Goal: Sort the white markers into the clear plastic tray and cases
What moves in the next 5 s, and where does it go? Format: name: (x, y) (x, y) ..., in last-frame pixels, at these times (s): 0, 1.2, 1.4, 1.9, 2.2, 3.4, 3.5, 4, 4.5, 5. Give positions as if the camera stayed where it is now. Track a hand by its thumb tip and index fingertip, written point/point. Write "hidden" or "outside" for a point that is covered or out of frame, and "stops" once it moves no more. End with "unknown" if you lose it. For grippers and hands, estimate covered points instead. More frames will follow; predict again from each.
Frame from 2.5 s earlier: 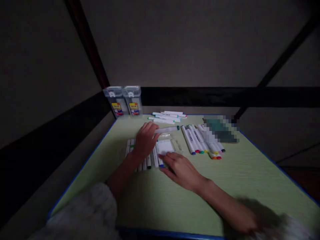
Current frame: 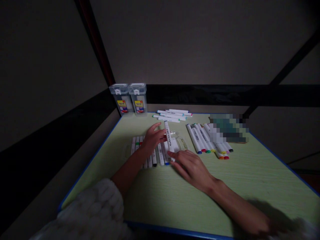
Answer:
white marker with dark cap: (169, 139) (166, 143) (166, 143) (167, 145) (167, 147) (168, 149) (168, 149) (168, 149) (166, 148) (163, 148)
left hand: (167, 130)/(163, 123) (162, 129)/(161, 125) (162, 131)/(161, 124) (159, 132)/(164, 128) (157, 134)/(164, 130) (158, 137)/(168, 133) stops
right hand: (173, 164)/(166, 157) (172, 167)/(166, 159) (172, 166)/(166, 158) (170, 167)/(166, 155) (171, 167)/(166, 156) (171, 167)/(166, 157) (171, 167)/(166, 157) (171, 168)/(166, 157) (167, 169)/(162, 156) (164, 169)/(161, 157)

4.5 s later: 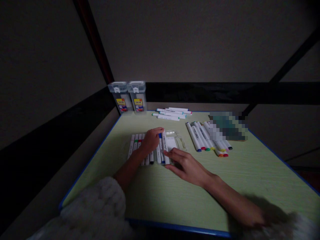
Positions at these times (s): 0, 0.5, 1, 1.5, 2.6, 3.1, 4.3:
white marker with dark cap: (166, 147) (163, 147) (163, 147) (164, 145) (184, 129) (185, 134) (187, 134)
right hand: (166, 167)/(161, 154) (164, 167)/(160, 155) (163, 167)/(161, 154) (164, 166)/(160, 161) (181, 146)/(178, 141) (185, 145)/(181, 141) (182, 148)/(187, 148)

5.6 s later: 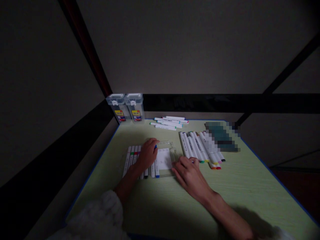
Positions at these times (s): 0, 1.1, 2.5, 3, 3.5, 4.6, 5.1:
white marker with pale cap: (166, 127) (165, 127) (165, 128) (165, 129) (166, 132) (167, 138) (163, 127)
left hand: (155, 149)/(160, 143) (164, 135)/(163, 127) (164, 136)/(163, 128) (162, 136)/(163, 128) (162, 136)/(163, 130) (163, 138)/(163, 138) (159, 131)/(159, 132)
right hand: (173, 168)/(172, 171) (172, 171)/(172, 175) (171, 171)/(172, 176) (171, 172)/(171, 176) (171, 172)/(172, 178) (166, 179)/(170, 178) (167, 180)/(171, 180)

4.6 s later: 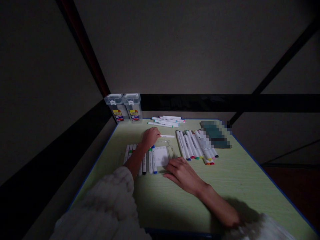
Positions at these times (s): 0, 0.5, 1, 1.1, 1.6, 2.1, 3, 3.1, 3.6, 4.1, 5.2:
white marker with pale cap: (164, 136) (160, 125) (153, 136) (154, 137) (156, 141) (157, 145) (158, 150) (157, 151) (156, 153) (158, 155) (158, 158)
left hand: (161, 136)/(160, 136) (156, 130)/(157, 130) (155, 140)/(155, 141) (156, 141)/(156, 142) (159, 145)/(155, 141) (160, 149)/(156, 138) (159, 156)/(157, 136) (159, 155)/(157, 137) (153, 146)/(156, 139) (152, 147)/(157, 142) (151, 148)/(160, 148)
right hand: (164, 175)/(167, 174) (164, 175)/(168, 176) (164, 176)/(167, 176) (164, 176)/(167, 176) (161, 163)/(164, 168) (163, 164)/(162, 166) (159, 170)/(155, 165) (159, 171)/(155, 166) (158, 171)/(155, 167) (158, 173)/(155, 169) (158, 174)/(156, 169)

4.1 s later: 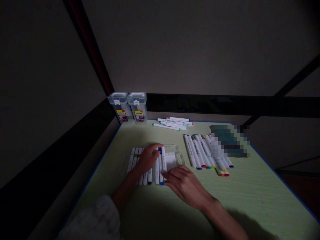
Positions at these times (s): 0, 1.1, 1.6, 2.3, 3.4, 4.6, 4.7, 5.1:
left hand: (158, 152)/(163, 146) (158, 153)/(167, 153) stops

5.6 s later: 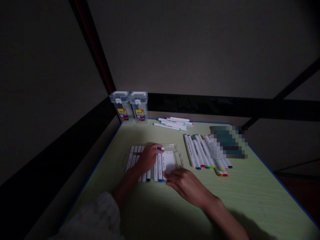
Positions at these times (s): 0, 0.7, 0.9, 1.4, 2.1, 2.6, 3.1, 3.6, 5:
left hand: (155, 153)/(166, 153) (158, 141)/(164, 142) (160, 133)/(166, 131) (161, 133)/(163, 124) (165, 135)/(164, 126) (164, 135)/(164, 126) (164, 135)/(164, 127) (162, 135)/(164, 128) (159, 132)/(162, 131)

